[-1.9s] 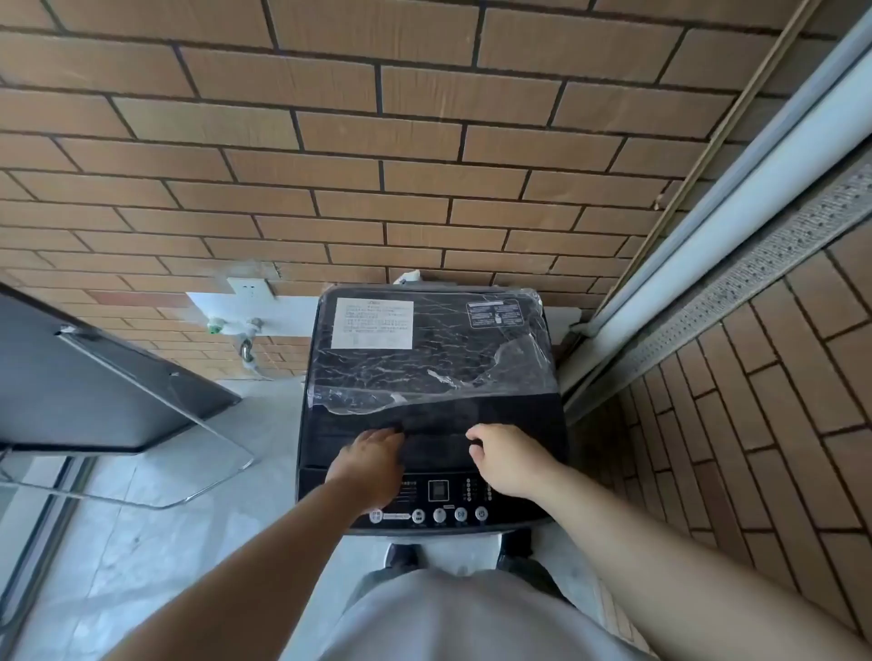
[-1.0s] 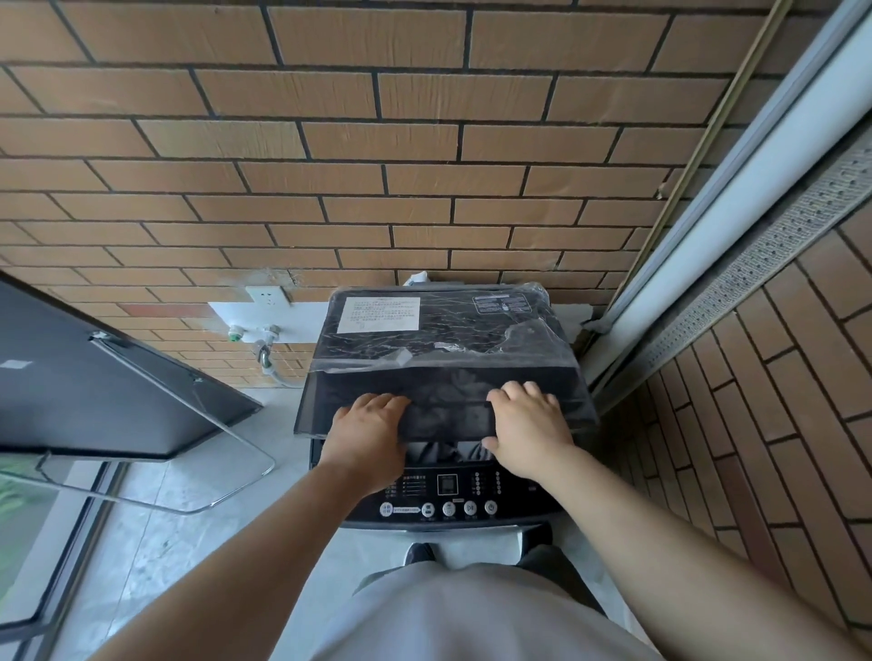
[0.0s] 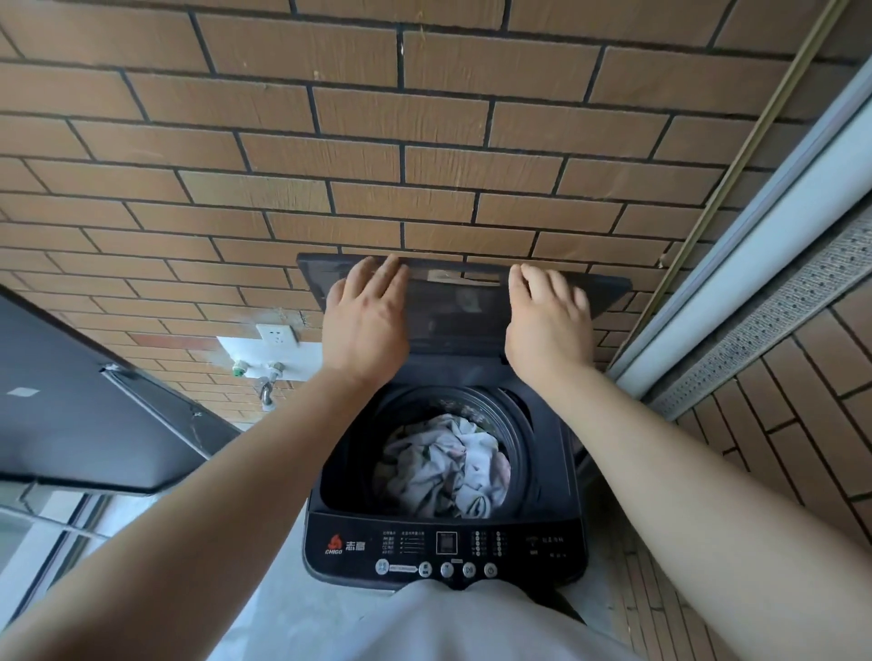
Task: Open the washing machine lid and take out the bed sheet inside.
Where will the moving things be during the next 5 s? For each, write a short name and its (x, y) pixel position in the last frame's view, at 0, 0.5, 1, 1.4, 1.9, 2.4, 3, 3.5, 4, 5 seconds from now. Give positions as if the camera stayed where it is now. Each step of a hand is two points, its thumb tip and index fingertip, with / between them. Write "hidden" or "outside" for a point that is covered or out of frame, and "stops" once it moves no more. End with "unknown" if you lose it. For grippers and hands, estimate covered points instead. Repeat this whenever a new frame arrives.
dark translucent washing machine lid: (461, 307) (450, 282) (447, 321) stops
white floral bed sheet: (444, 467) (444, 467) (444, 467) (444, 467) (433, 457) (436, 460) (439, 465) (436, 459) (434, 457) (458, 407)
left hand: (390, 310)/(398, 267) (381, 414)/(392, 377) (385, 501)/(382, 511) (380, 486)/(376, 505) (378, 486)/(372, 502) (378, 487)/(374, 503) (377, 487)/(373, 506) (381, 487)/(376, 507) (380, 489)/(376, 507) (416, 407)/(410, 404)
right hand: (523, 320)/(522, 266) (529, 307)/(507, 245) (520, 516)/(504, 514) (507, 505)/(490, 506) (472, 492)/(460, 486) (471, 501)/(463, 493) (466, 476)/(472, 475) (479, 464)/(473, 459) (459, 470)/(465, 478) (500, 369)/(501, 353)

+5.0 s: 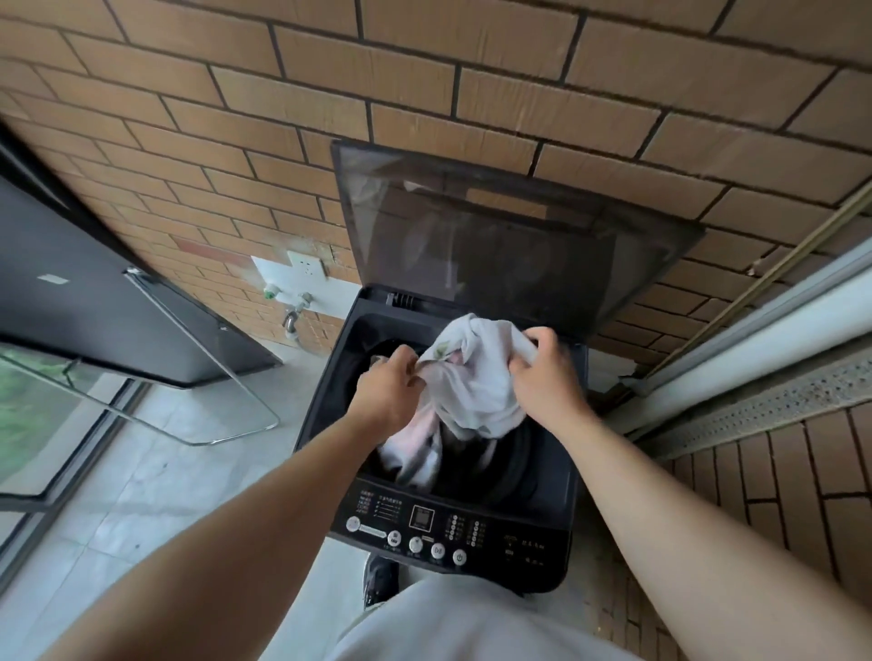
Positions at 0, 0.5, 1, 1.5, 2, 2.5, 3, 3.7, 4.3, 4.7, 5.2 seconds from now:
white floral bed sheet: (461, 388) (451, 407) (452, 389) (450, 388) (467, 325) (463, 359) (459, 378) (475, 394) (477, 378) (487, 388) (487, 394)
left hand: (415, 379)/(409, 374) (465, 378)/(474, 319) (413, 332)/(416, 308) (417, 349)/(393, 303) (415, 196)/(390, 232) (511, 148)/(493, 165) (499, 158)/(494, 159) (415, 205)/(454, 193) (451, 276)/(421, 304) (499, 254)/(490, 246) (413, 285)/(404, 304)
right hand: (517, 358)/(523, 340) (478, 370)/(477, 367) (510, 363)/(519, 380) (527, 272)/(510, 307) (586, 137)/(563, 214) (589, 144)/(537, 173) (467, 265)/(472, 256) (448, 332)/(471, 265) (529, 240)/(546, 283) (487, 304)/(493, 296) (475, 342)/(499, 320)

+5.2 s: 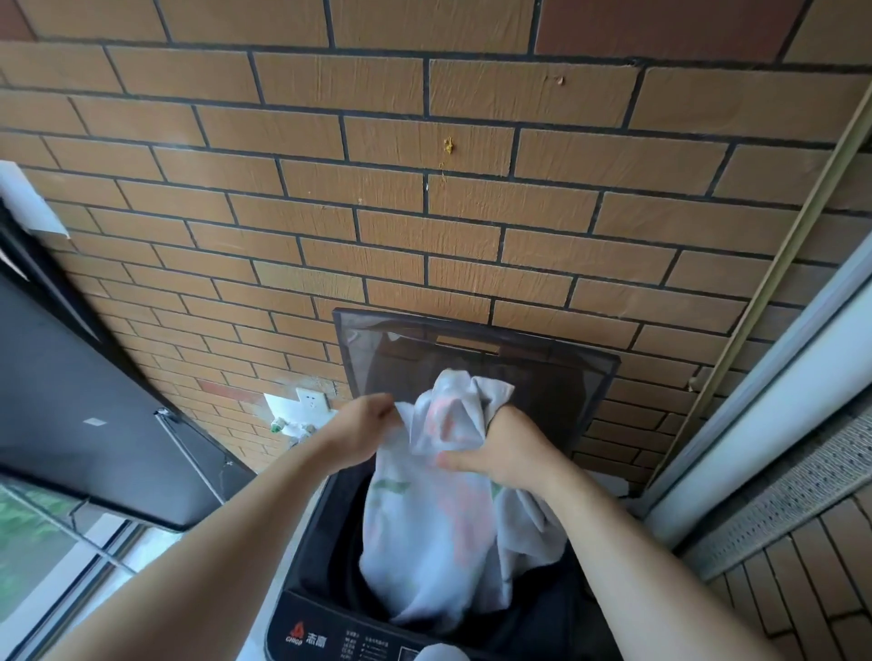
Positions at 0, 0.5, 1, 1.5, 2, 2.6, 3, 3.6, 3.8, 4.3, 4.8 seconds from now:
white floral bed sheet: (452, 507) (456, 510) (455, 508) (458, 497) (464, 511) (474, 504) (474, 506) (463, 513) (458, 514) (478, 494) (455, 516)
left hand: (390, 414)/(383, 430) (427, 445)/(409, 441) (414, 424)/(412, 435) (444, 443)/(420, 449) (419, 388)/(401, 412) (459, 449)/(435, 466) (463, 457)/(459, 452) (441, 378)/(438, 389) (445, 370)/(443, 383) (434, 471)/(415, 471) (444, 346)/(437, 360)
right hand: (434, 459)/(454, 440) (443, 426)/(452, 420) (451, 449)/(467, 441) (480, 404)/(477, 391) (460, 448)/(465, 424) (491, 387)/(492, 375) (493, 383)/(493, 369) (477, 419)/(480, 400) (459, 444)/(461, 414) (483, 365)/(486, 353) (460, 443)/(456, 406)

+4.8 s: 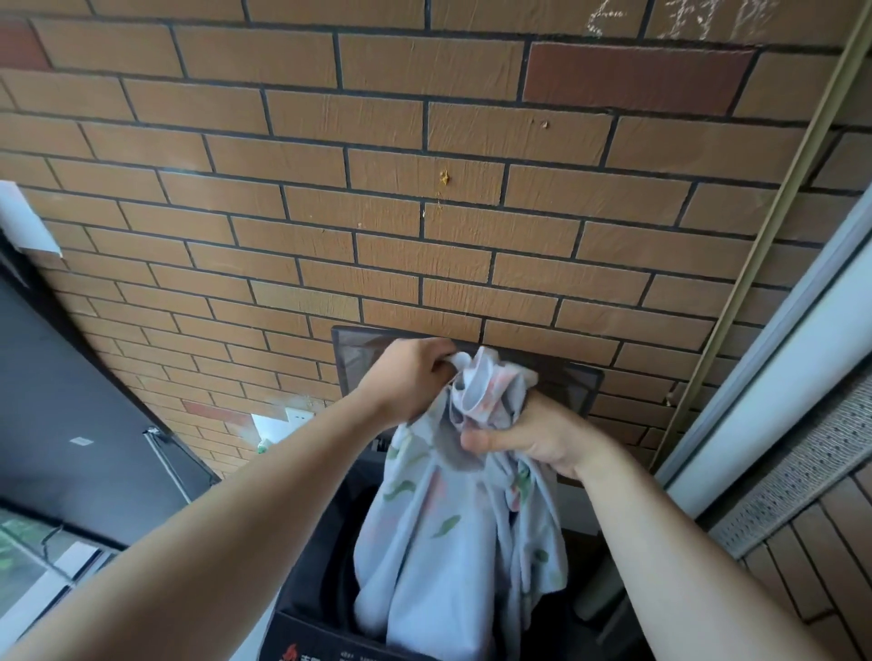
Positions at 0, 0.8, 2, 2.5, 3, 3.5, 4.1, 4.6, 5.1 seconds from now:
white floral bed sheet: (456, 518) (466, 505) (416, 522) (399, 480) (397, 496) (384, 479) (385, 483) (389, 466) (389, 491)
left hand: (444, 359)/(437, 372) (395, 379)/(392, 401) (439, 341)/(440, 349) (407, 279)/(356, 300) (430, 378)/(401, 379) (318, 321)/(337, 275) (365, 325)/(368, 342) (333, 353)/(349, 297) (396, 383)/(393, 379)
right hand: (462, 447)/(456, 414) (510, 407)/(509, 389) (419, 433)/(426, 413) (467, 406)/(461, 394) (448, 353)/(434, 340) (439, 433)/(449, 433) (442, 419)/(441, 399) (486, 278)/(483, 309) (416, 338)/(408, 339)

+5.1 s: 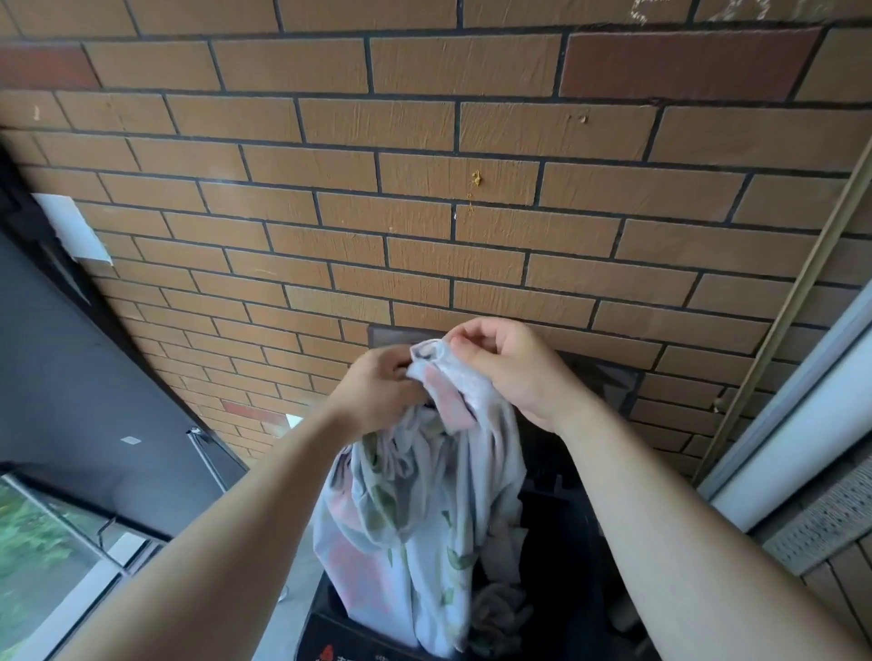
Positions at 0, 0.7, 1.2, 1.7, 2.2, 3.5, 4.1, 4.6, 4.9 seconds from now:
white floral bed sheet: (425, 502) (433, 510) (424, 504) (416, 488) (446, 515) (410, 495) (417, 498) (384, 493) (365, 477)
left hand: (431, 391)/(428, 387) (405, 393)/(452, 338) (435, 398)/(426, 349) (381, 324)/(375, 308) (428, 409)/(438, 410) (378, 330)/(373, 357) (401, 351)/(414, 333) (379, 346)/(366, 375) (336, 321)/(329, 344)
right hand: (452, 346)/(444, 346) (438, 361)/(482, 374) (457, 407)/(466, 421) (480, 467)/(485, 481) (459, 358)/(472, 369) (442, 446)/(450, 429) (438, 386)/(415, 342) (422, 430)/(424, 379) (472, 334)/(463, 337)

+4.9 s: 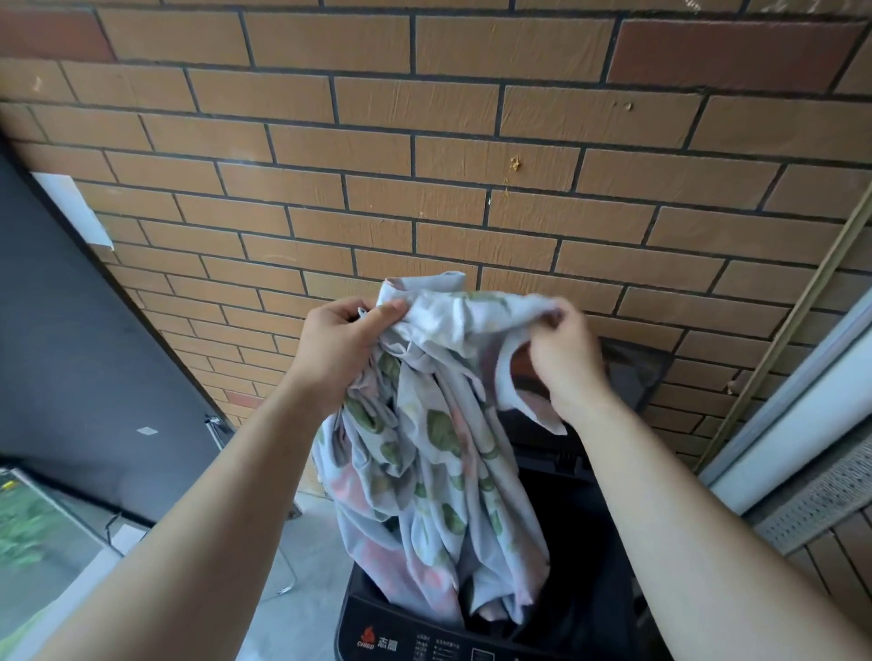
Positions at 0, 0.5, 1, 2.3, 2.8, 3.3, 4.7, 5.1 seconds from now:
white floral bed sheet: (433, 457) (417, 475) (446, 538) hidden hidden hidden outside outside
left hand: (404, 302)/(397, 326) (400, 328)/(391, 296) (301, 397)/(310, 409) unknown
right hand: (529, 316)/(521, 319) (436, 300)/(424, 312) (494, 461)/(437, 388) unknown

